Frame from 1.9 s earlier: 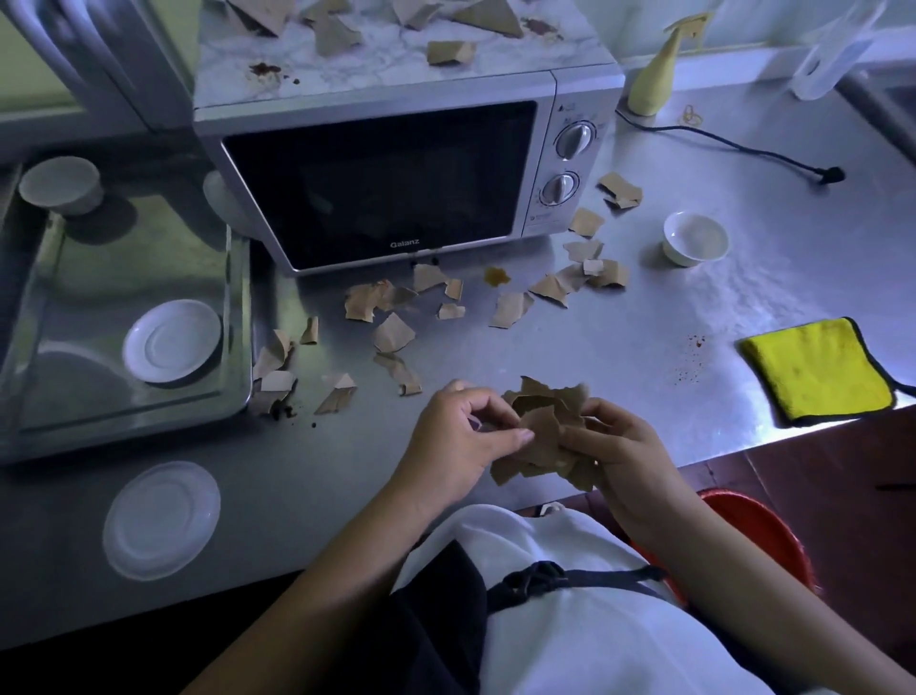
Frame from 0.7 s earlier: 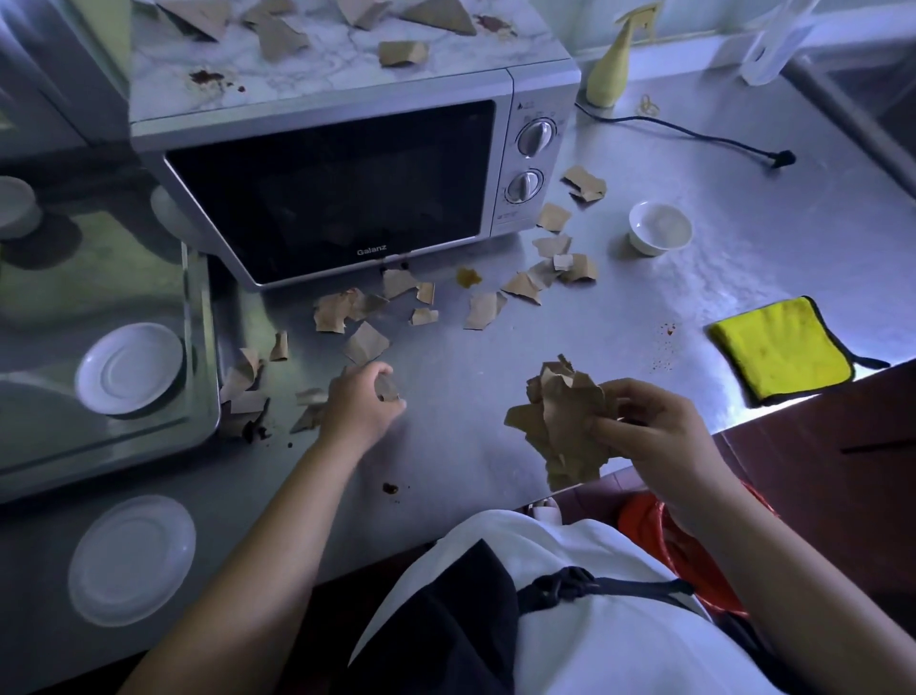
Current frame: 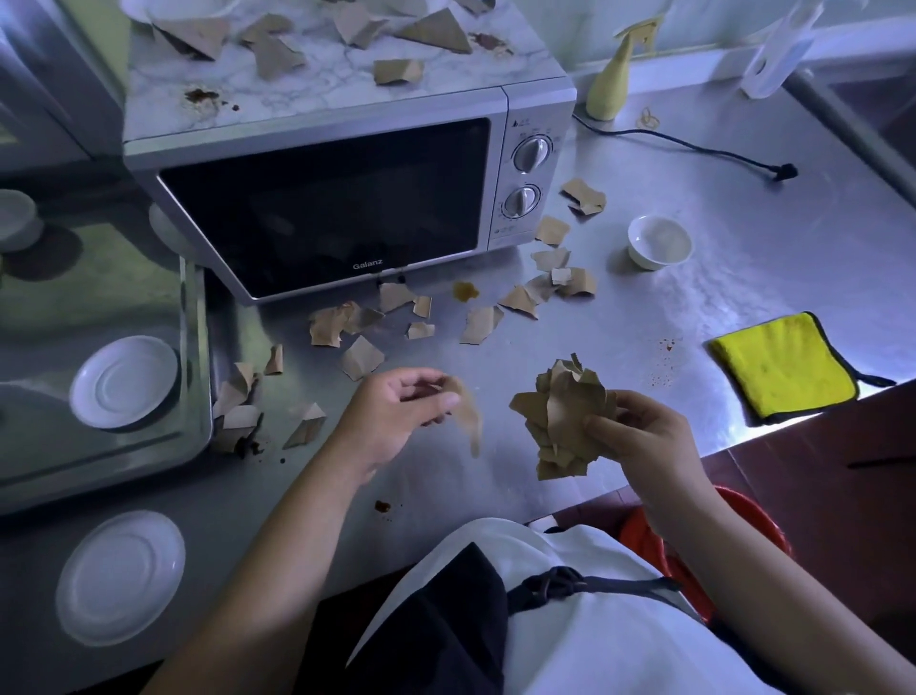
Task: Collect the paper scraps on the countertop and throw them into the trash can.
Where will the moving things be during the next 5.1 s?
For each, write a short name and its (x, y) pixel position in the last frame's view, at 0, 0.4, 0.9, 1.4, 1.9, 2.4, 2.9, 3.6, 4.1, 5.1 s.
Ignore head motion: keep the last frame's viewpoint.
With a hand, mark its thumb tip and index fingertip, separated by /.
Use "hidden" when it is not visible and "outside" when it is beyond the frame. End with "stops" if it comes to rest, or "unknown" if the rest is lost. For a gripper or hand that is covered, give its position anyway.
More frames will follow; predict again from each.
bunch of brown paper scraps: (564, 417) (540, 394) (544, 386) (542, 380) (552, 385) (556, 396) (583, 411) (621, 428) (586, 407) (693, 416)
long narrow paper scrap: (465, 411) (541, 383) hidden hidden hidden hidden hidden hidden hidden hidden
folded pointed paper scrap: (306, 426) (306, 426) (306, 426) (310, 429) (321, 420) (331, 429) (357, 386) (413, 385) hidden hidden
diamond-shaped paper scrap: (362, 357) (362, 357) (362, 357) (362, 357) (362, 357) (362, 357) (362, 357) (428, 365) (584, 400) hidden
left hand: (457, 398)/(456, 383) (534, 390)/(530, 380) (542, 371)/(508, 314) (335, 425)/(316, 423) (316, 414)/(313, 407) (327, 429)/(328, 432) (359, 386)/(353, 365) (427, 377)/(420, 357) (575, 395)/(567, 383) (488, 321)/(481, 313)
right hand: (589, 425)/(582, 405) (552, 393)/(545, 376) (558, 380)/(548, 373) (561, 375)/(550, 362) (575, 382)/(562, 368) (578, 398)/(567, 381) (603, 416)/(599, 399) (638, 439)/(636, 420) (601, 421)/(586, 400) (701, 408)/(701, 397)

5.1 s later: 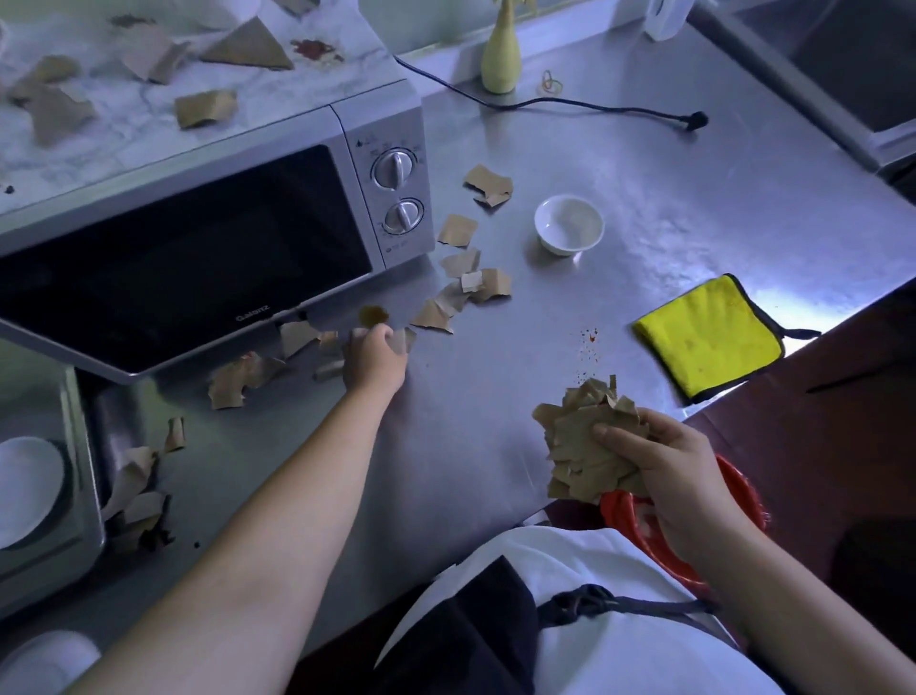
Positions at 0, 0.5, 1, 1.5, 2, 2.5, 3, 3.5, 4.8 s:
bunch of brown paper scraps: (590, 441) (570, 412) (501, 409) (456, 443) (449, 433) (564, 402) (621, 460) (609, 442) (623, 426)
pale oblong paper scrap: (399, 341) (391, 367) (527, 382) (490, 439) (458, 433) (555, 394) (626, 430) (634, 409) (661, 381)
triangular paper scrap: (434, 315) (434, 315) (434, 315) (434, 315) (434, 315) (434, 315) (441, 309) (467, 286) (490, 295)
left hand: (398, 347)/(390, 338) (383, 384)/(383, 351) (522, 392)/(509, 387) (491, 436)/(457, 405) (461, 434)/(446, 411) (435, 362)/(430, 349) (439, 323)/(440, 310) (458, 293)/(460, 284) (497, 295)/(499, 276)
right hand: (598, 431)/(596, 419) (596, 392)/(592, 382) (539, 377)/(531, 381) (508, 418)/(497, 423) (470, 423)/(464, 422) (576, 387)/(566, 376) (648, 435)/(639, 420) (657, 414)/(650, 401) (687, 380)/(672, 374)

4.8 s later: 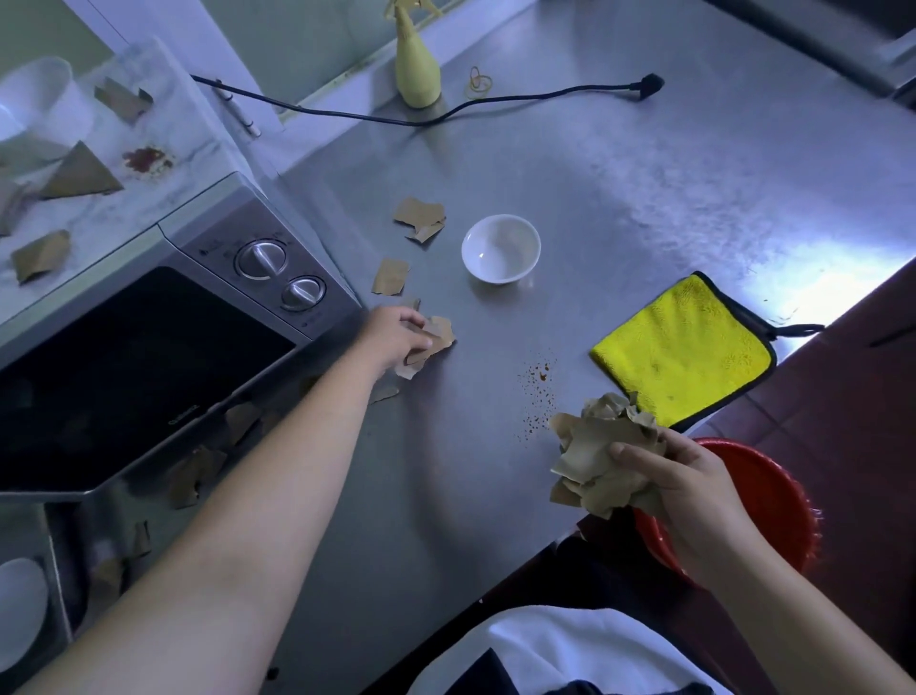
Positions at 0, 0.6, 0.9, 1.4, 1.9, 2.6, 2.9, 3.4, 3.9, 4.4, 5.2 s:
bunch of brown paper scraps: (605, 457) (598, 431) (578, 427) (608, 527) (686, 632) (685, 563) (686, 518) stops
pale oblong paper scrap: (591, 447) (597, 427) (565, 448) (577, 592) hidden hidden hidden hidden hidden hidden hidden
triangular paper scrap: (419, 351) (427, 367) (442, 384) hidden hidden hidden hidden hidden hidden hidden hidden
brown and white paper scrap: (437, 335) (426, 381) (449, 399) hidden hidden hidden hidden hidden hidden hidden hidden
left hand: (429, 347)/(427, 328) (421, 385)/(421, 376) (451, 405)/(437, 392) (565, 588)/(591, 561) outside/(762, 694) (686, 538)/(680, 527) (676, 544)/(678, 535) (744, 535)/(753, 525) (550, 514)/(559, 505) (408, 480)/(412, 473) (393, 385)/(390, 389)
right hand: (616, 448)/(610, 431) (620, 425)/(614, 411) (587, 445)/(579, 426) (601, 609)/(599, 589) outside/(753, 683) (722, 560)/(729, 560) (738, 528)/(733, 537) (786, 522)/(775, 519) (675, 491)/(671, 488) (518, 415)/(512, 410) (414, 233)/(418, 225)

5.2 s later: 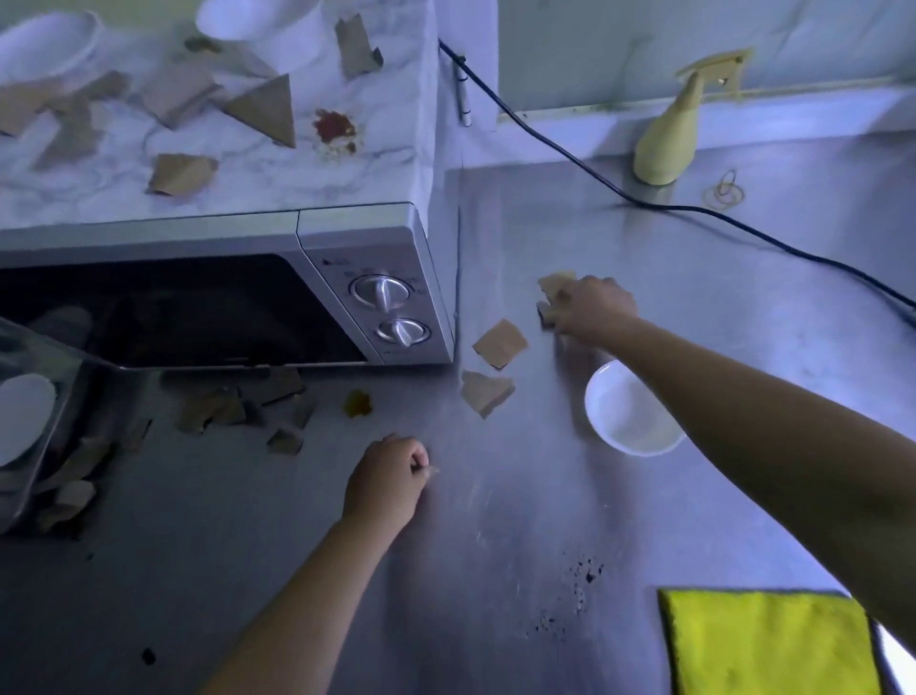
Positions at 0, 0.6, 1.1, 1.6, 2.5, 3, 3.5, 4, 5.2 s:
notched brown paper scrap: (557, 295) (557, 320) (494, 346) (466, 443) outside outside outside outside hidden
square tan paper scrap: (499, 344) (499, 344) (508, 369) (477, 464) hidden hidden hidden hidden hidden
grey-brown paper scrap: (487, 393) (497, 391) (473, 490) (369, 621) outside hidden hidden hidden hidden
left hand: (431, 462)/(425, 468) (493, 404)/(489, 406) (479, 486)/(473, 490) (361, 621)/(356, 602) outside outside outside outside outside
right hand: (554, 316)/(563, 308) (576, 318)/(570, 323) (495, 341)/(503, 337) (466, 434)/(471, 431) outside outside outside outside outside

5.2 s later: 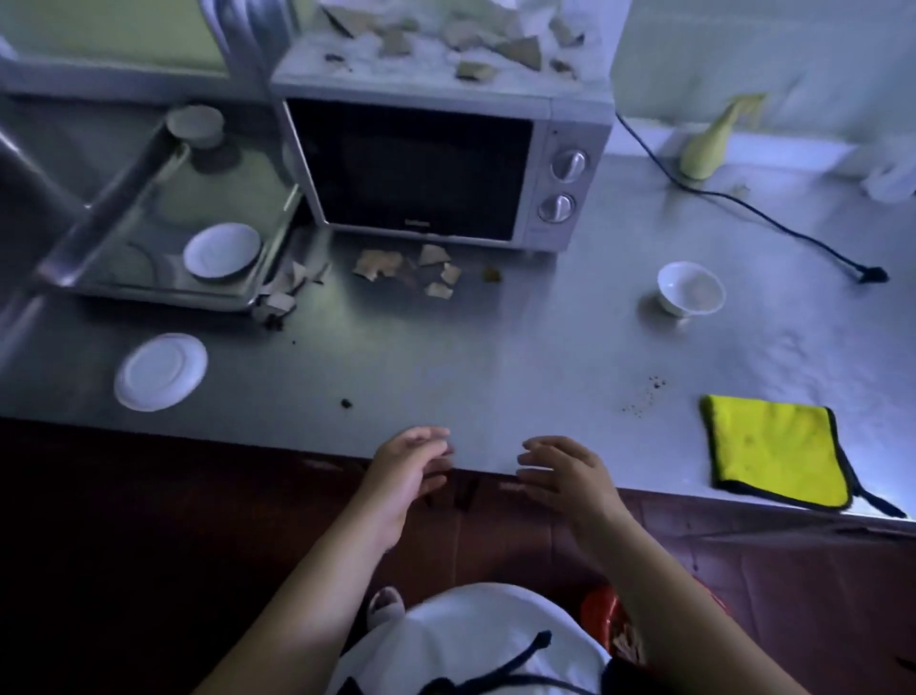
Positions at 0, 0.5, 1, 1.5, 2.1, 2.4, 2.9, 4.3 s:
small pale paper scrap: (438, 291) (438, 291) (438, 291) (447, 309) (490, 328) (521, 345) (477, 326) (431, 338)
small tan paper scrap: (449, 274) (449, 274) (449, 274) (449, 274) (449, 266) hidden hidden (384, 332)
angular pale paper scrap: (432, 255) (432, 255) (432, 255) (432, 255) (432, 255) (441, 263) (429, 338) (426, 337)
left hand: (440, 445)/(449, 437) (327, 421)/(334, 413) (300, 361)/(304, 350) (350, 336)/(356, 328) (463, 277)/(467, 267) (449, 286)/(453, 290) (417, 354)/(426, 356) (380, 339)/(377, 336)
right hand: (530, 455)/(522, 450) (418, 421)/(413, 415) (446, 295)/(446, 277) (449, 310)/(444, 311) (494, 336)/(492, 335) (518, 351)/(521, 354) (477, 328)/(480, 334) (427, 331)/(431, 336)

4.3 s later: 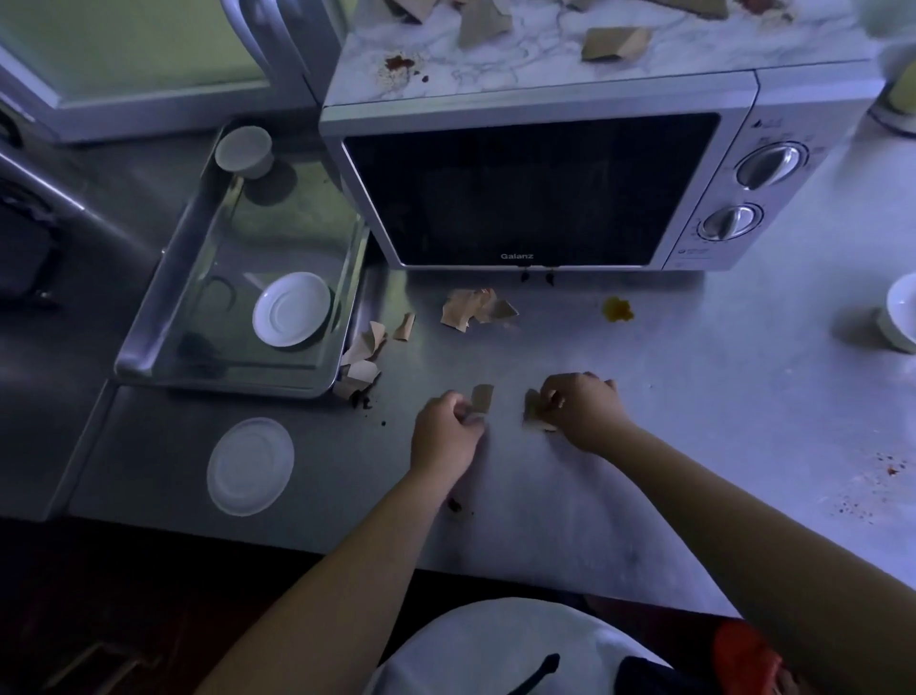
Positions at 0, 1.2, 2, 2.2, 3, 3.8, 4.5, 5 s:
small pale paper scrap: (544, 413) (571, 408) hidden hidden hidden hidden hidden hidden
angular pale paper scrap: (537, 407) (588, 402) (652, 439) (655, 434) (633, 430) (521, 418) hidden hidden
stained brown paper scraps: (474, 307) (474, 307) (471, 325) (469, 326) (510, 379) (488, 420) (363, 463) (325, 493)
left hand: (479, 416)/(475, 412) (498, 365)/(507, 354) (461, 335)/(486, 307) (460, 332)/(480, 303) (499, 370)/(498, 370) (491, 444)/(493, 437) (359, 470)/(359, 454) (320, 501)/(319, 483)
right hand: (539, 403)/(543, 408) (576, 417)/(586, 397) (640, 446)/(634, 428) (642, 442)/(636, 423) (623, 425)/(640, 441) (509, 424)/(524, 391) (412, 400)/(410, 390) (332, 385)/(357, 361)

